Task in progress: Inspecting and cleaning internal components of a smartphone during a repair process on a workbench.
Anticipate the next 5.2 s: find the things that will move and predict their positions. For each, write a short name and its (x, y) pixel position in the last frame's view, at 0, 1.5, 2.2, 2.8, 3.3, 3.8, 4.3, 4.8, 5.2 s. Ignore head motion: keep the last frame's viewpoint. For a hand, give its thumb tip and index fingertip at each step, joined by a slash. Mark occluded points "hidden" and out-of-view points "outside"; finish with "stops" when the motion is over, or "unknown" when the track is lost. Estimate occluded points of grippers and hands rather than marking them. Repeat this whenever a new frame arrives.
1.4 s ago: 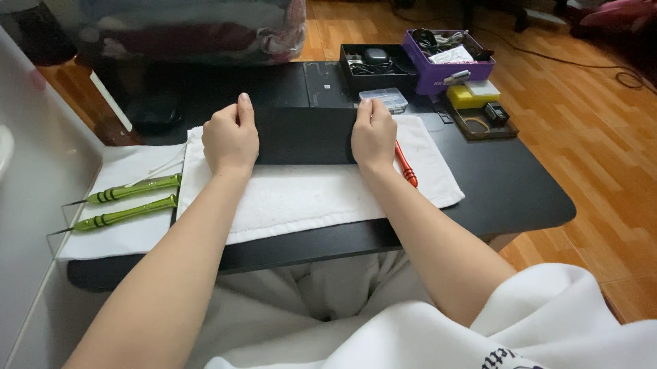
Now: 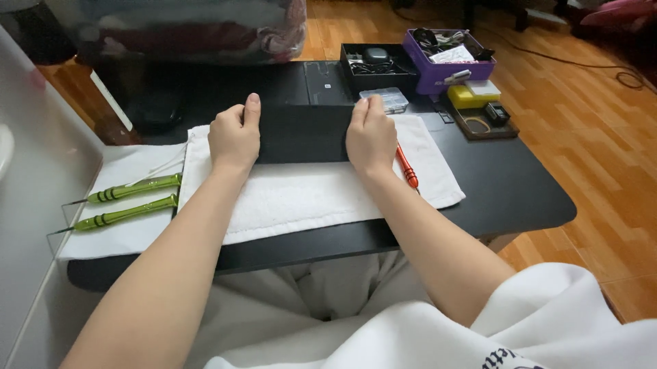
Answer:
black smartphone with back cover removed: (302, 133) (289, 136) (290, 126) (292, 116) stops
left hand: (250, 95)/(256, 131) (281, 156)/(286, 122) (286, 125)/(290, 116) (287, 105)/(286, 108) (320, 101)/(318, 104) (296, 101)/(294, 102) (287, 99)/(287, 104) (276, 98)/(275, 103) (260, 104)/(259, 102)
right hand: (368, 98)/(359, 113) (328, 147)/(301, 121) (307, 123)/(309, 123) (325, 105)/(339, 99) (339, 101)/(340, 104) (343, 99)/(341, 104) stops

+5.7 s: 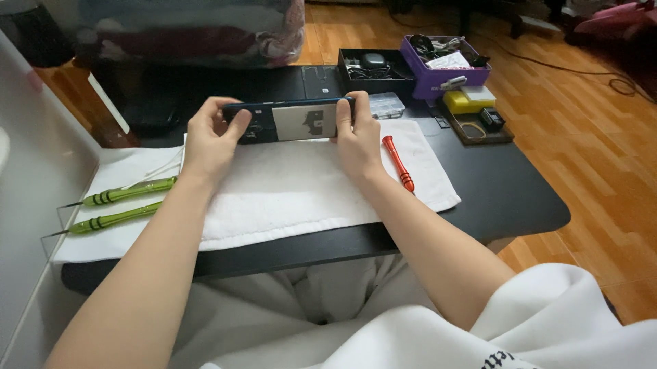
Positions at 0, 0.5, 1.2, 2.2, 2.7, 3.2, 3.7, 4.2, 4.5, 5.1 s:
black smartphone with back cover removed: (288, 121) (296, 121) (301, 127) (310, 126) (309, 128) (306, 127) stops
left hand: (247, 113)/(245, 109) (252, 102)/(250, 107) (276, 98)/(253, 105) (292, 99)/(262, 106) (264, 103)/(261, 109) (251, 103)/(257, 112) (252, 105)/(255, 110) (246, 101)/(262, 109) (245, 101)/(259, 109) (239, 98)/(242, 103)
right hand: (345, 100)/(341, 104) (355, 98)/(355, 101) (332, 100)/(351, 106) (331, 104)/(363, 100) (332, 104)/(357, 103) (346, 98)/(360, 103) (348, 98)/(359, 103) (353, 100)/(360, 104) (363, 98)/(356, 103) (369, 95)/(357, 106)

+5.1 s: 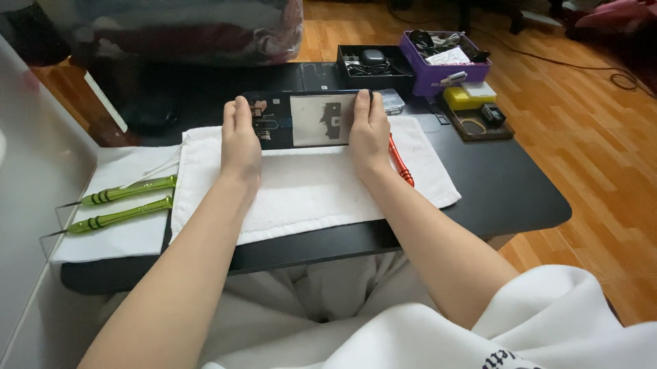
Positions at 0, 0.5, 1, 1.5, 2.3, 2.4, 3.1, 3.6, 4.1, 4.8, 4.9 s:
black smartphone with back cover removed: (304, 120) (304, 122) (313, 121) (293, 119) (290, 123) stops
left hand: (237, 96)/(240, 101) (237, 103)/(252, 113) (297, 145)/(265, 104) (277, 144)/(245, 96) (281, 115)/(238, 95) (275, 105)/(239, 97) (274, 96)/(255, 99) (289, 99)/(279, 102) (292, 95)/(280, 103) (308, 103)/(300, 105) (308, 102)/(301, 104)
right hand: (368, 92)/(356, 103) (368, 94)/(355, 103) (377, 93)/(365, 104) (300, 145)/(329, 82) (295, 157)/(312, 88) (296, 156)/(312, 90) (295, 159)/(311, 92) (294, 159)/(311, 92) (295, 159)/(314, 93) (294, 157)/(320, 92) (292, 155)/(321, 92)

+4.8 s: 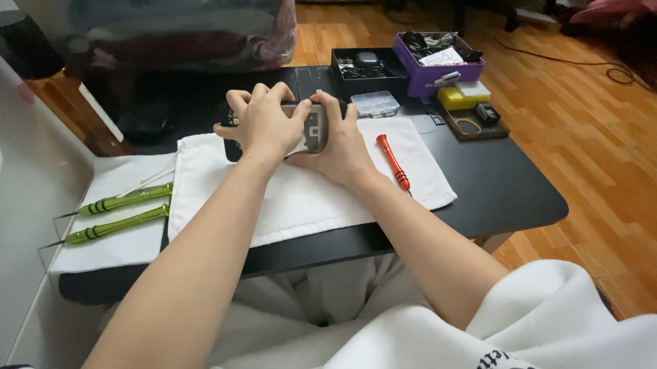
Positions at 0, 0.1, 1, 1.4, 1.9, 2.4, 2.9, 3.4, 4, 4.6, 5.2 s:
black smartphone with back cover removed: (286, 129) (286, 129) (286, 128) (286, 130) (286, 131) (290, 133) (299, 140) (300, 138) (298, 140) stops
left hand: (301, 106)/(294, 109) (302, 105)/(294, 108) (318, 103)/(301, 106) (278, 89)/(261, 109) (215, 89)/(228, 108) (222, 93)/(240, 106) (236, 101)/(256, 118) (247, 97)/(270, 107) (241, 101)/(261, 125) (257, 103)/(259, 139) (259, 101)/(261, 140)
right hand: (288, 161)/(313, 96) (287, 159)/(314, 95) (292, 159)/(315, 97) (291, 163)/(315, 97) (290, 161)/(315, 97) (319, 109)/(331, 86) (354, 100)/(347, 123) (357, 100)/(349, 123) (350, 96)/(345, 119) (350, 98)/(345, 125) (348, 99)/(344, 126)

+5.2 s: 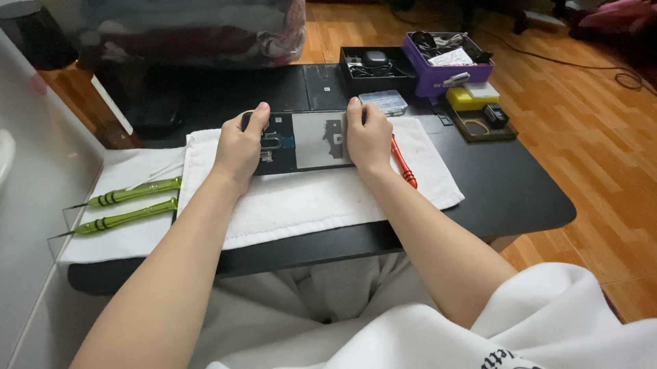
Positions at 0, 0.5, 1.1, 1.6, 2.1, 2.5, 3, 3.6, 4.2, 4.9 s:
left hand: (270, 98)/(271, 137) (280, 101)/(273, 136) (279, 102)/(272, 136) (280, 104)/(273, 137) (279, 110)/(272, 136) (279, 110)/(273, 135) (278, 110)/(272, 133) (282, 110)/(278, 130) (282, 111)/(276, 121) (288, 121)/(273, 120)
right hand: (357, 98)/(352, 125) (357, 96)/(352, 124) (356, 98)/(352, 124) (357, 97)/(352, 123) (356, 98)/(352, 124) (357, 97)/(352, 123) (358, 96)/(353, 123) (349, 101)/(349, 106) (278, 172)/(294, 105) (287, 169)/(305, 107)

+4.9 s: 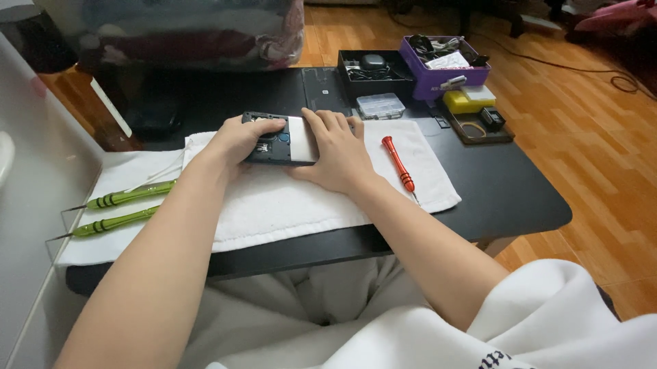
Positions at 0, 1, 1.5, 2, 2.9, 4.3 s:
left hand: (288, 124)/(273, 123) (291, 132)/(278, 124) (283, 124)/(270, 121) (285, 129)/(270, 123) (285, 128)/(269, 123) (254, 94)/(265, 109)
right hand: (287, 172)/(305, 110) (291, 172)/(308, 113) (291, 167)/(315, 101) (301, 164)/(316, 110) stops

